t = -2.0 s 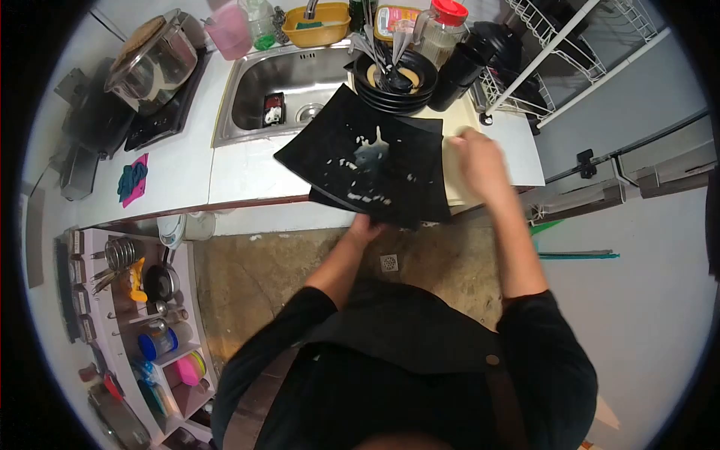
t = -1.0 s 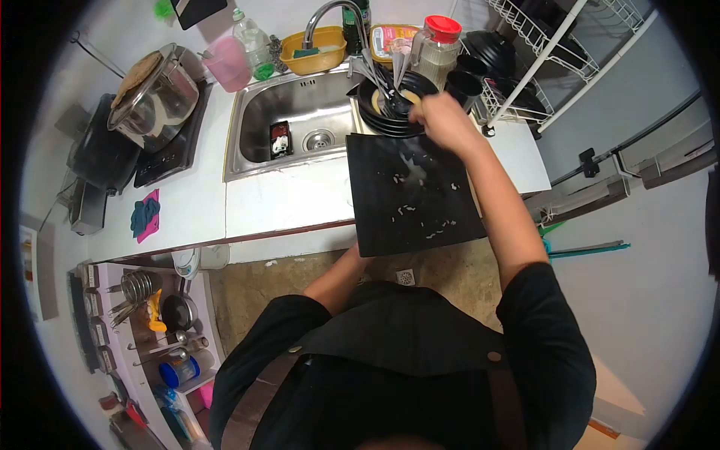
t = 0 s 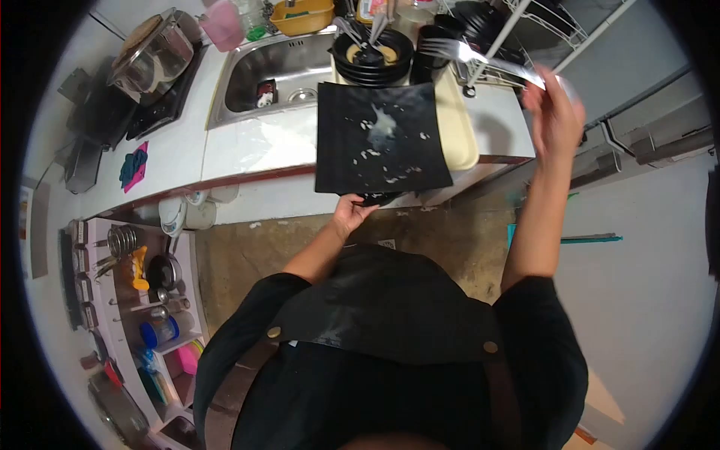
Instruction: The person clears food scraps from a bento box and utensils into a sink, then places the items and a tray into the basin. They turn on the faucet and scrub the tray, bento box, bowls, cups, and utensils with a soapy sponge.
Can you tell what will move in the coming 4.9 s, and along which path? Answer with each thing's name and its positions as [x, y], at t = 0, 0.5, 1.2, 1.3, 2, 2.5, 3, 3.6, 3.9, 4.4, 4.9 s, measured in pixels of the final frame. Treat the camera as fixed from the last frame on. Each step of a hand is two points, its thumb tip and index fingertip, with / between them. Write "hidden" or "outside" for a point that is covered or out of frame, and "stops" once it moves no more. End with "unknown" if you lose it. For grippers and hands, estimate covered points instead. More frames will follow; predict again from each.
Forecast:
black square plate with rice grains: [377, 197] [392, 198] [393, 198] [393, 197] [374, 202] [292, 295] [365, 166] [368, 144] [360, 131] [374, 137] [379, 135]
metal fork: [486, 61] [434, 204] hidden hidden hidden [335, 269] [397, 124] [382, 22] hidden hidden hidden
left hand: [360, 195]/[366, 189] [378, 208]/[387, 199] [373, 205]/[379, 199] [372, 203]/[379, 198] [360, 216]/[368, 204] [306, 352]/[302, 334] [298, 216]/[309, 189] [333, 182]/[326, 163] [325, 177]/[315, 160] [317, 116]/[313, 105] [323, 127]/[330, 137]
right hand: [549, 74]/[537, 67] [450, 225]/[444, 216] [416, 176]/[408, 166] [405, 182]/[396, 174] [411, 165]/[401, 154] [380, 260]/[349, 262] [462, 145]/[443, 130] outside [365, 11]/[364, 7] [342, 19]/[351, 21] [432, 124]/[431, 129]

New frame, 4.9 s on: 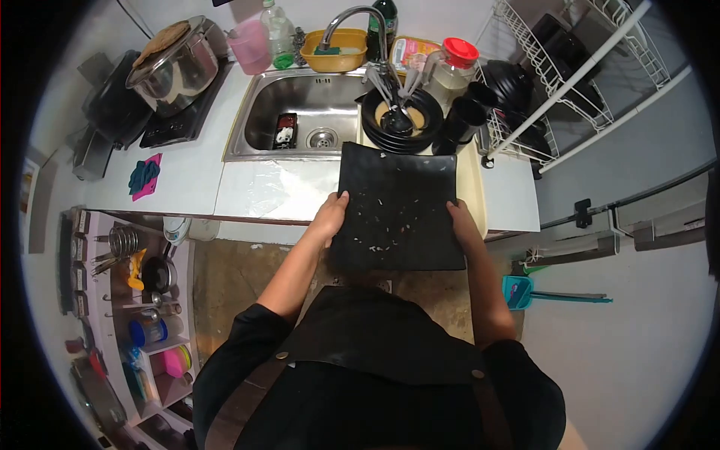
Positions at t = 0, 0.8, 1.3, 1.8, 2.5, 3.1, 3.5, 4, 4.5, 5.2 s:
black square plate with rice grains: [397, 209] [283, 181] [292, 110] [326, 122] [323, 129] [296, 135] stops
stack of black bowls: [401, 119] [401, 119] [401, 119] [401, 119] [401, 119] [403, 120] [402, 124] [319, 108] [318, 116] [316, 117]
bunch of spoons and forks: [394, 103] [394, 103] [394, 103] [394, 103] [394, 103] [393, 104] [391, 107] [300, 90] [303, 99] [300, 98]
left hand: [344, 191]/[348, 198] [234, 168]/[241, 179] [268, 103]/[267, 109] [301, 126]/[300, 128] [311, 142]/[308, 147] [379, 78]/[389, 87] [389, 83]/[397, 94] [298, 75]/[308, 87] [307, 103]/[307, 109] [288, 96]/[290, 110]
right hand: [449, 200]/[446, 201] [339, 173]/[344, 174] [327, 100]/[336, 113] [366, 119]/[371, 134] [352, 115]/[369, 129] [438, 131]/[425, 136] [437, 129]/[417, 126] [355, 97]/[339, 100] [351, 103]/[333, 102] [338, 85]/[354, 84]

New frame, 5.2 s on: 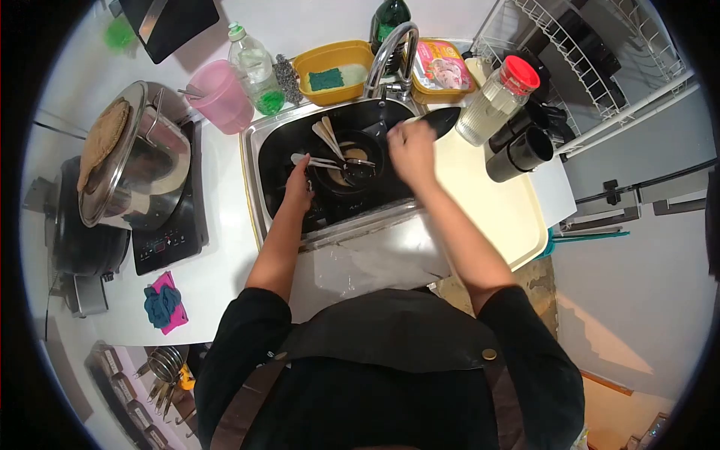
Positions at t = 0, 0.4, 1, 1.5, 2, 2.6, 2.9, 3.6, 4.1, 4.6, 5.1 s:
small black dish: [440, 121] [428, 126] [295, 196] [289, 174] [281, 182] hidden hidden hidden hidden hidden hidden
stacked black cups: [519, 155] [519, 155] [519, 155] [519, 155] [515, 154] [272, 150] [271, 137] [284, 130] [267, 146] [281, 135] [290, 131]
stacked black cups: [520, 124] [520, 124] [520, 124] [520, 124] [520, 124] [520, 124] [520, 124] [525, 132] [358, 161] [296, 179] [288, 173]
left hand: [308, 154]/[308, 164] [293, 200]/[295, 192] [282, 165]/[297, 172] [295, 172]/[287, 178] [288, 179]/[279, 180] [291, 166]/[273, 141] [291, 140]/[267, 124] [306, 136]/[273, 127] [291, 152]/[260, 154] [296, 149]/[270, 135] [304, 147]/[280, 144]
right hand: [389, 135]/[401, 125] [409, 124]/[423, 103] [293, 213]/[284, 178] [454, 164]/[453, 156] [496, 153]/[531, 151] [294, 192]/[302, 133] [390, 155]/[397, 128] [520, 122]/[557, 122] [347, 189]/[373, 132] [287, 195]/[309, 158] [272, 191]/[297, 159]

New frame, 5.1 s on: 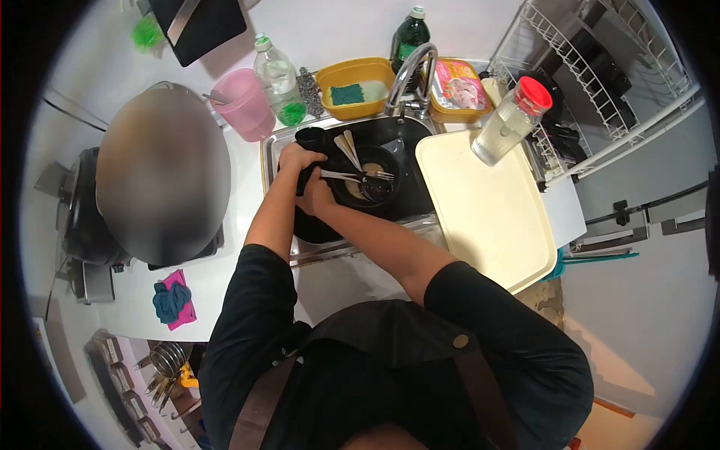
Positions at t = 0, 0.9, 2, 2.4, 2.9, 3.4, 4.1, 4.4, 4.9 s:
stacked black cups: [306, 183] [299, 197] stops
cream plastic tray: [486, 209] [486, 209] [410, 234] [414, 244] [492, 261] hidden hidden hidden hidden
left hand: [323, 160]/[300, 155] [402, 206]/[394, 200] [342, 254]/[341, 240] [345, 279]/[344, 260] [436, 284]/[435, 260] [442, 317]/[456, 309] [302, 329]/[299, 317] [317, 319]/[314, 305] [303, 280]/[302, 269]
right hand: [290, 200]/[316, 171] [500, 105]/[521, 109] [559, 97]/[562, 109] [564, 105]/[563, 115] [574, 309]/[567, 297] unknown

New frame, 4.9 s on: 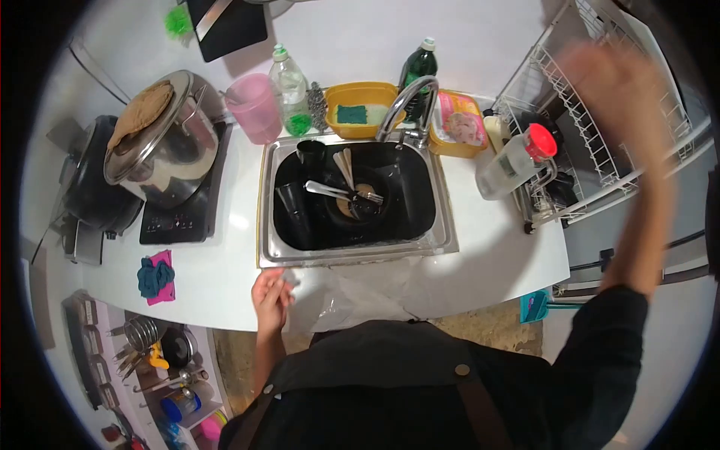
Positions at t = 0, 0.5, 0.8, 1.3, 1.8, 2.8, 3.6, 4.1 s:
left hand: [279, 280]/[280, 270] [278, 252]/[283, 246] [303, 213]/[308, 206] [345, 174]/[349, 172] [349, 199]/[349, 191] [359, 192]/[355, 189] [350, 191]/[347, 191] [345, 214]/[359, 182]
right hand: [550, 97]/[555, 101] [384, 147]/[383, 145] [397, 144]/[398, 142] [349, 164]/[340, 166] [353, 162]/[354, 163] [365, 192]/[362, 179] [352, 174]/[360, 169] [375, 185]/[384, 177]

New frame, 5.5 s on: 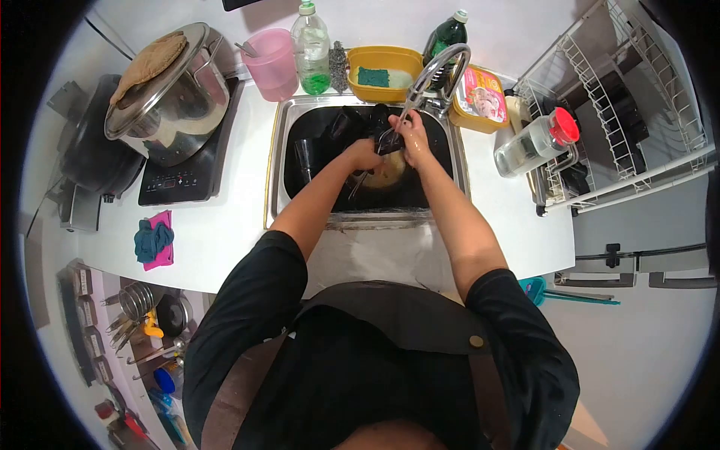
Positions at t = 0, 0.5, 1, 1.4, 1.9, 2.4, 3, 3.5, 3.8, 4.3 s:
bunch of spoons and forks: [376, 153] [368, 156] [343, 143] [359, 161] [363, 155] [362, 158] [376, 160] [340, 147] [337, 148] [350, 151]
left hand: [381, 164]/[377, 156] [384, 157]/[384, 152] [358, 139]/[351, 132] [368, 163]/[358, 161] [383, 174]/[365, 146] [379, 140]/[377, 145] [380, 171]/[381, 152] [352, 149]/[351, 127] [341, 158]/[336, 149] [352, 158]/[342, 146]
right hand: [390, 119]/[404, 108] [375, 117]/[374, 118] [377, 176]/[374, 173] [385, 165]/[386, 159] [377, 131]/[383, 114] [381, 129]/[385, 120] [390, 135]/[381, 131] [413, 139]/[416, 129] [395, 168]/[388, 167] [409, 157]/[417, 144]

